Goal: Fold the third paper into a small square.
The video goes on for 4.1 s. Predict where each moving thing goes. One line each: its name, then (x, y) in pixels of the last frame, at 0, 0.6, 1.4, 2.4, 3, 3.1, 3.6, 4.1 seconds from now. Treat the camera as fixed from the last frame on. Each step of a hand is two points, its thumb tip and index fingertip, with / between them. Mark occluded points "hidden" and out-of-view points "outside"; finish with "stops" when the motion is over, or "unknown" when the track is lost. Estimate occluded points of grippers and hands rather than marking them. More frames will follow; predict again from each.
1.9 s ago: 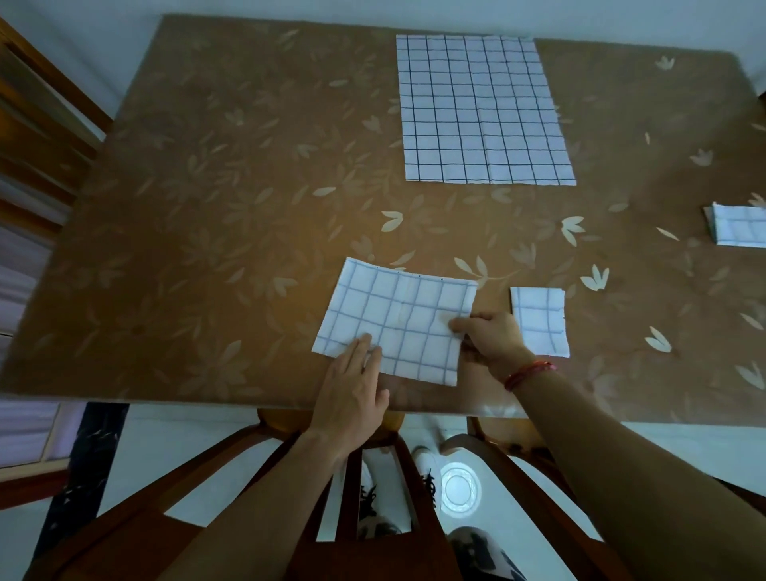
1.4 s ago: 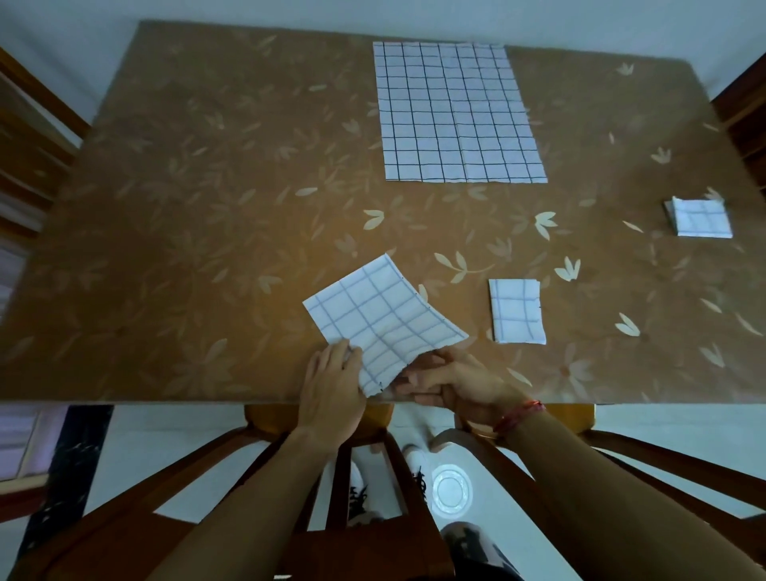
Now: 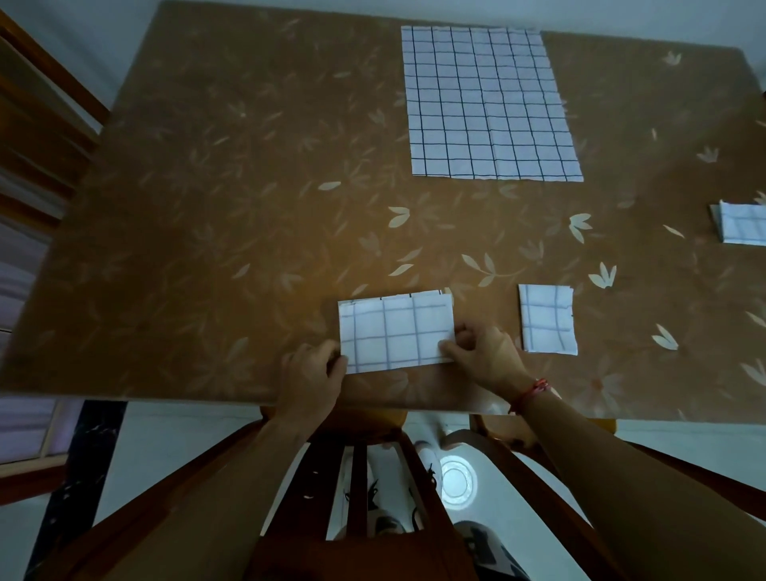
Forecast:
left hand: (344, 355)/(343, 359) (350, 361)/(347, 331) (349, 350)/(341, 320) (346, 347)/(339, 314) (372, 364)/(380, 344) (370, 364)/(381, 342) (368, 364)/(379, 338) (366, 367)/(378, 335)
right hand: (443, 342)/(449, 339) (435, 343)/(446, 311) (355, 346)/(366, 321) (445, 345)/(457, 317) (427, 306)/(405, 283) (421, 304)/(399, 282) (405, 310)/(403, 297) (426, 306)/(420, 306)

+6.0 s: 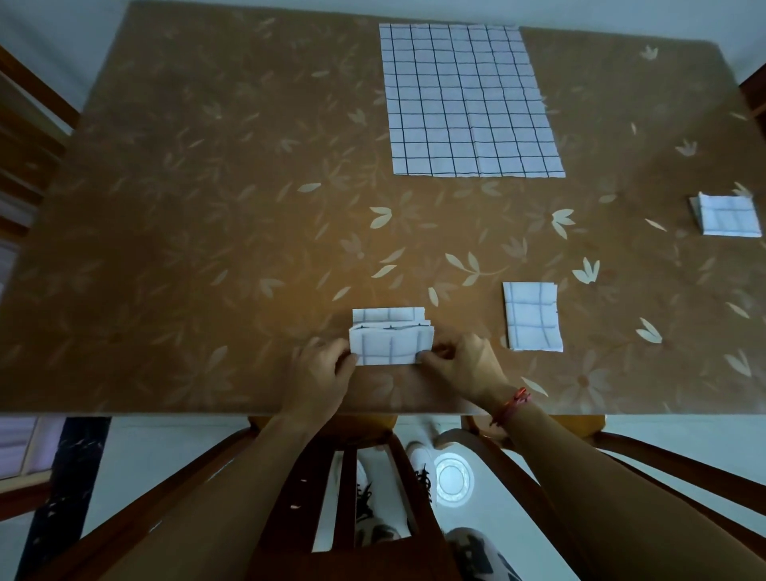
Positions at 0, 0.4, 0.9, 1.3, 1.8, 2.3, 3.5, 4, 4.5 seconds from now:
white grid-patterned paper: (391, 338) (390, 333) (393, 334) (409, 324) (376, 335) (385, 334) (385, 335) (332, 315) (228, 334)
left hand: (352, 352)/(352, 361) (352, 341)/(351, 323) (355, 348)/(358, 323) (357, 351)/(356, 322) (353, 349)/(355, 319) (358, 343)/(357, 320) (361, 321)/(368, 322) (307, 306)/(294, 276) (185, 341)/(183, 333)
right hand: (422, 354)/(425, 355) (422, 337)/(427, 325) (424, 330)/(433, 312) (359, 342)/(366, 310) (387, 343)/(396, 308) (405, 346)/(418, 312) (423, 308)/(442, 319) (472, 385)/(499, 334) (257, 329)/(267, 338)

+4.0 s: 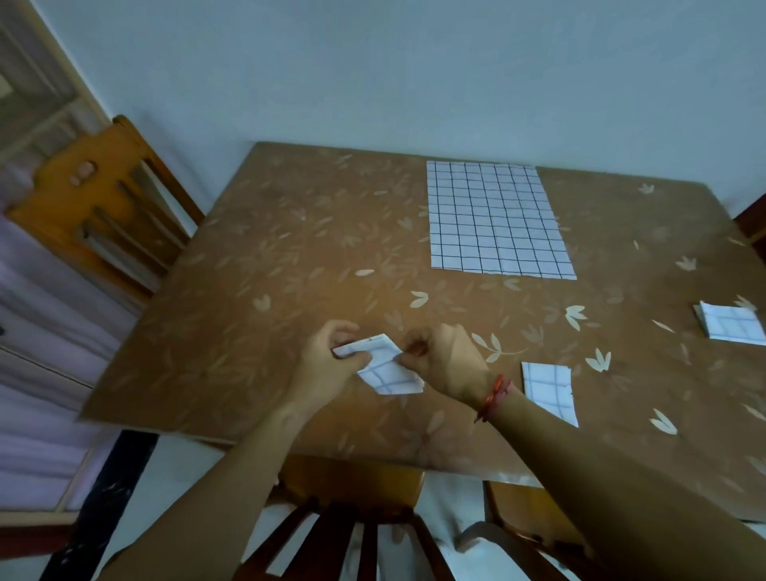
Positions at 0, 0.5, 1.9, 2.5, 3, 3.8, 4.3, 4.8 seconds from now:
white grid-patterned paper: (382, 364) (309, 367) (246, 352) stops
left hand: (366, 354)/(359, 331) (277, 369)/(277, 363) (225, 349)/(225, 348) (225, 344)/(227, 343) (220, 343)/(226, 339) (240, 361)/(243, 330) (219, 367)/(232, 343) (205, 380)/(216, 372)
right hand: (490, 437)/(514, 398) (330, 365)/(336, 373) (263, 349)/(268, 349) (267, 346)/(269, 348) (267, 342)/(275, 345) (237, 353)/(253, 332) (257, 363)/(270, 335) (253, 360)/(263, 328)

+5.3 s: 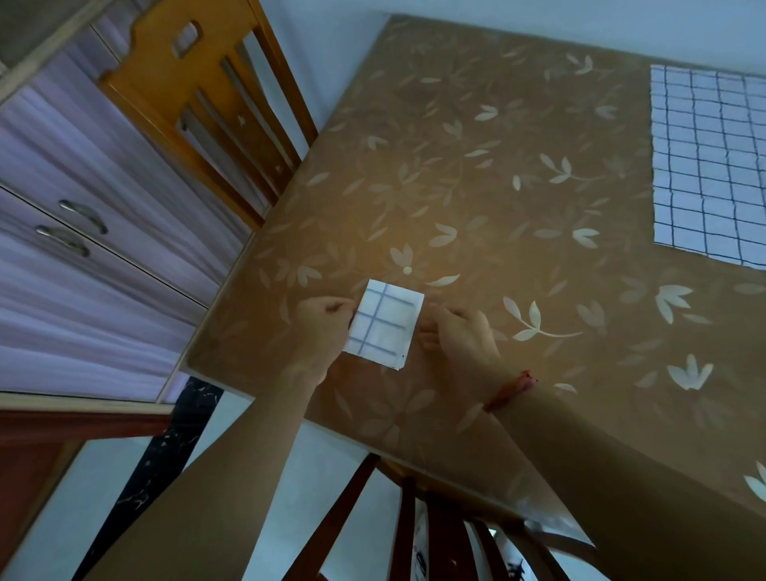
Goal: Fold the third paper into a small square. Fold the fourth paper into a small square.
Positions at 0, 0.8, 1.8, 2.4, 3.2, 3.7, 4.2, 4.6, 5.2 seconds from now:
white grid-patterned paper: (712, 164) (712, 164) (712, 164) (712, 164) (712, 164) (712, 164) outside outside outside
left hand: (345, 304)/(362, 304) (349, 301)/(364, 300) (371, 309)/(370, 291) (568, 311)/(537, 269) outside outside/(751, 266) (739, 255)/(713, 229) (733, 260)/(709, 227) (660, 245)/(666, 244)
right hand: (429, 312)/(422, 330) (429, 303)/(414, 318) (449, 304)/(435, 319) (670, 326)/(655, 302) outside outside outside outside outside

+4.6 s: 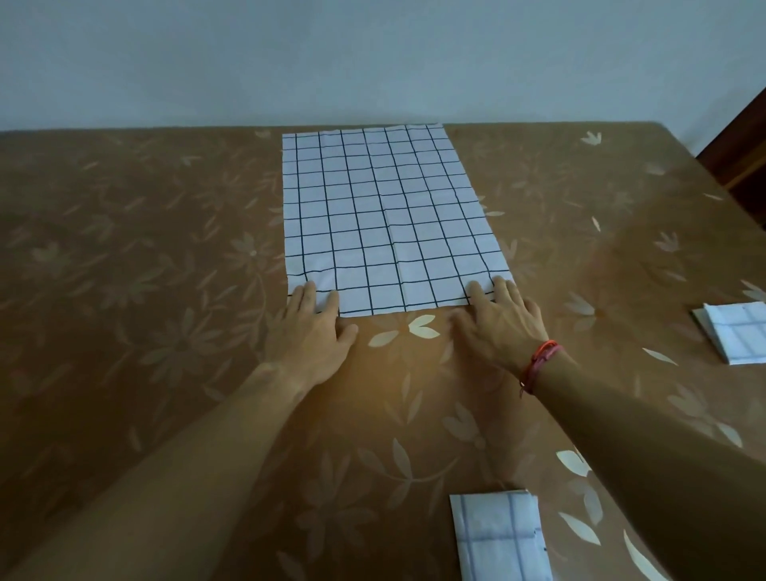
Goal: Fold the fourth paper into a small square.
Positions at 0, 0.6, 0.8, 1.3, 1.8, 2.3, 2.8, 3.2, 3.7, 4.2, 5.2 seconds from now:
white grid-patterned paper: (385, 219) (345, 241) (323, 262) (252, 345) (189, 497) outside outside (220, 568) (223, 566) outside outside
left hand: (353, 317)/(335, 285) (255, 337)/(263, 332) (204, 360)/(212, 347) outside outside outside outside outside outside outside outside
right hand: (456, 308)/(470, 295) (474, 357)/(486, 334) (492, 368)/(499, 363) (452, 450)/(447, 463) outside outside outside (378, 536)/(383, 538) (365, 549)/(390, 499) outside outside

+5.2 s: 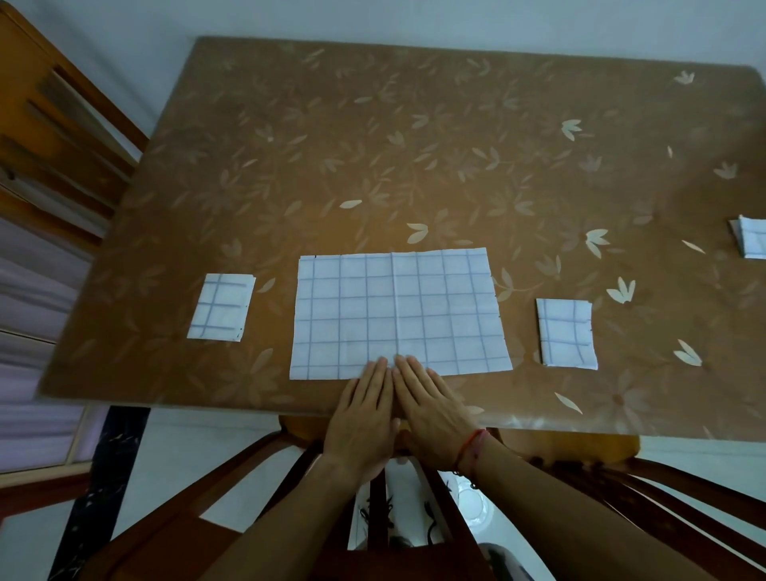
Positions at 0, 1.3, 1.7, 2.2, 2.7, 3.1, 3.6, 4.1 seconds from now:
left hand: (397, 414)/(386, 370) (405, 379)/(392, 342) (424, 382)/(411, 342) (420, 383)/(410, 342) (415, 382)/(409, 343) (415, 382)/(409, 342) (415, 380)/(410, 342) (411, 384)/(403, 336)
right hand: (396, 419)/(399, 374) (482, 381)/(486, 352) (491, 358)/(498, 333) (496, 314)/(501, 322) (481, 292)/(487, 304) (480, 300)/(492, 302) (479, 294)/(486, 300) (490, 319)/(486, 308)

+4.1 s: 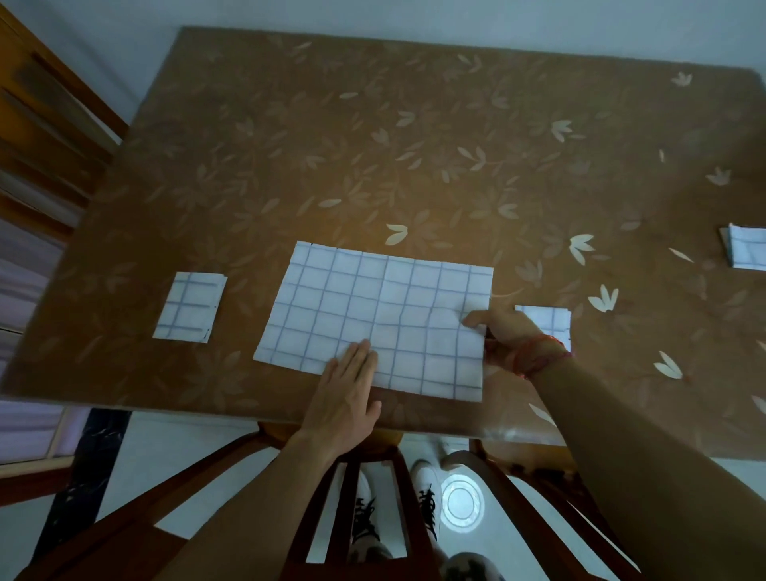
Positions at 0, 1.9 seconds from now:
white grid-patterned paper: (378, 319) (386, 336)
left hand: (379, 392)/(372, 342) (321, 373)/(314, 398)
right hand: (462, 327)/(459, 315) (449, 354)/(459, 354)

